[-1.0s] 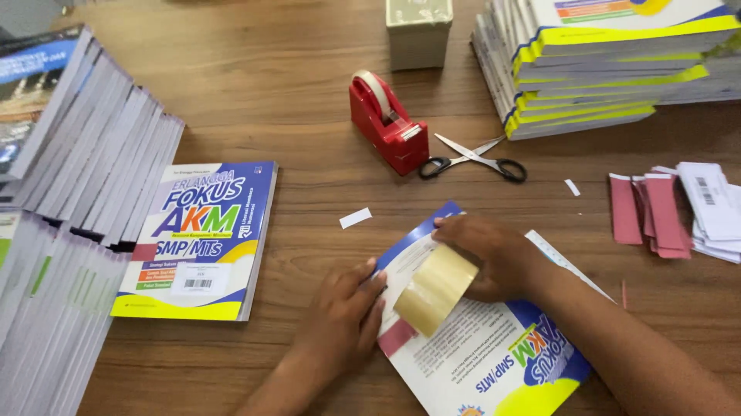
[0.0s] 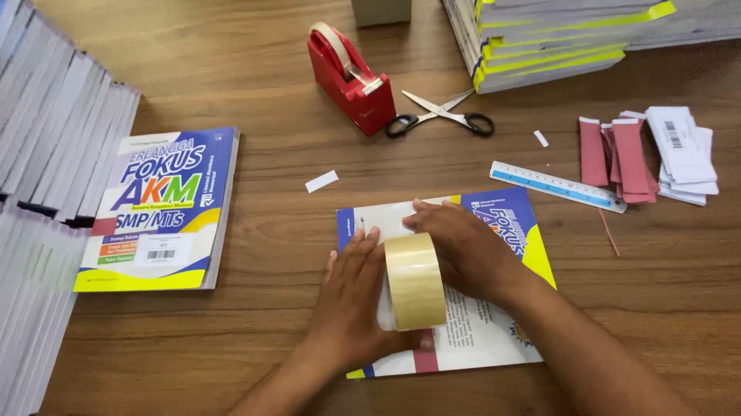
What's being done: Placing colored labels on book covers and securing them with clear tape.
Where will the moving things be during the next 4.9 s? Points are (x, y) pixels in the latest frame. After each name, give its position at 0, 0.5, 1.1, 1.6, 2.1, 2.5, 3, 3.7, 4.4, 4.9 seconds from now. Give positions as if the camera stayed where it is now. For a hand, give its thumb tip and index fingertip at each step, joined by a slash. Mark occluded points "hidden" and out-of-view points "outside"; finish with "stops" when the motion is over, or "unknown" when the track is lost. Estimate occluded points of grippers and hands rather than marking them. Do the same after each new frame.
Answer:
blue, white and yellow AKM book: (446, 283) (460, 286) (451, 283) stops
roll of clear packing tape: (415, 281) (425, 277) (425, 277) (425, 277) (425, 277) (425, 277) (408, 271) (408, 262) stops
black-handled scissors: (440, 112) (440, 112) (463, 125) (458, 129) (492, 107) (532, 122) (528, 343) (477, 319) (462, 319) (463, 318)
left hand: (428, 347)/(390, 240) (383, 314)/(378, 217) (392, 159)/(373, 122) (460, 121)/(444, 118) (394, 113)/(364, 58) (434, 326)/(417, 214) (416, 313)/(401, 226) (412, 284)/(398, 225) stops
right hand: (419, 262)/(409, 225) (470, 166)/(470, 147) (510, 141)/(504, 122) (506, 139)/(495, 126) (475, 155)/(527, 113) (521, 179)/(533, 154) (566, 404)/(553, 334) (517, 370)/(519, 313) (509, 370)/(512, 320) (511, 363)/(519, 324)

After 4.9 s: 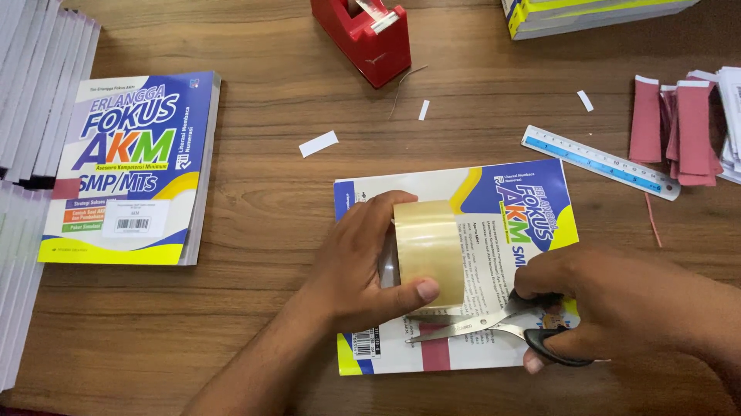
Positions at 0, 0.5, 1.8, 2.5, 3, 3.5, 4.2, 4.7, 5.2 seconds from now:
roll of clear packing tape: (428, 254) (429, 254) (430, 252) (455, 87) (450, 90) (441, 106) stops
black-handled scissors: (491, 320) (493, 321) (511, 334) (549, 112) (532, 97) (524, 108) stops
left hand: (433, 285)/(417, 202) (433, 289)/(416, 203) (434, 281)/(417, 196) (471, 130)/(450, 24) (453, 169)/(458, 116) (435, 374)/(435, 256) (405, 285)/(425, 266) (402, 283)/(422, 261) (408, 284)/(422, 260)
right hand: (537, 364)/(549, 321) (537, 364)/(558, 325) (562, 357)/(549, 321) (583, 165)/(592, 130) (548, 149)/(561, 110) (449, 330)/(487, 313) (439, 309)/(481, 324) (445, 324)/(489, 334) (441, 304)/(485, 332)

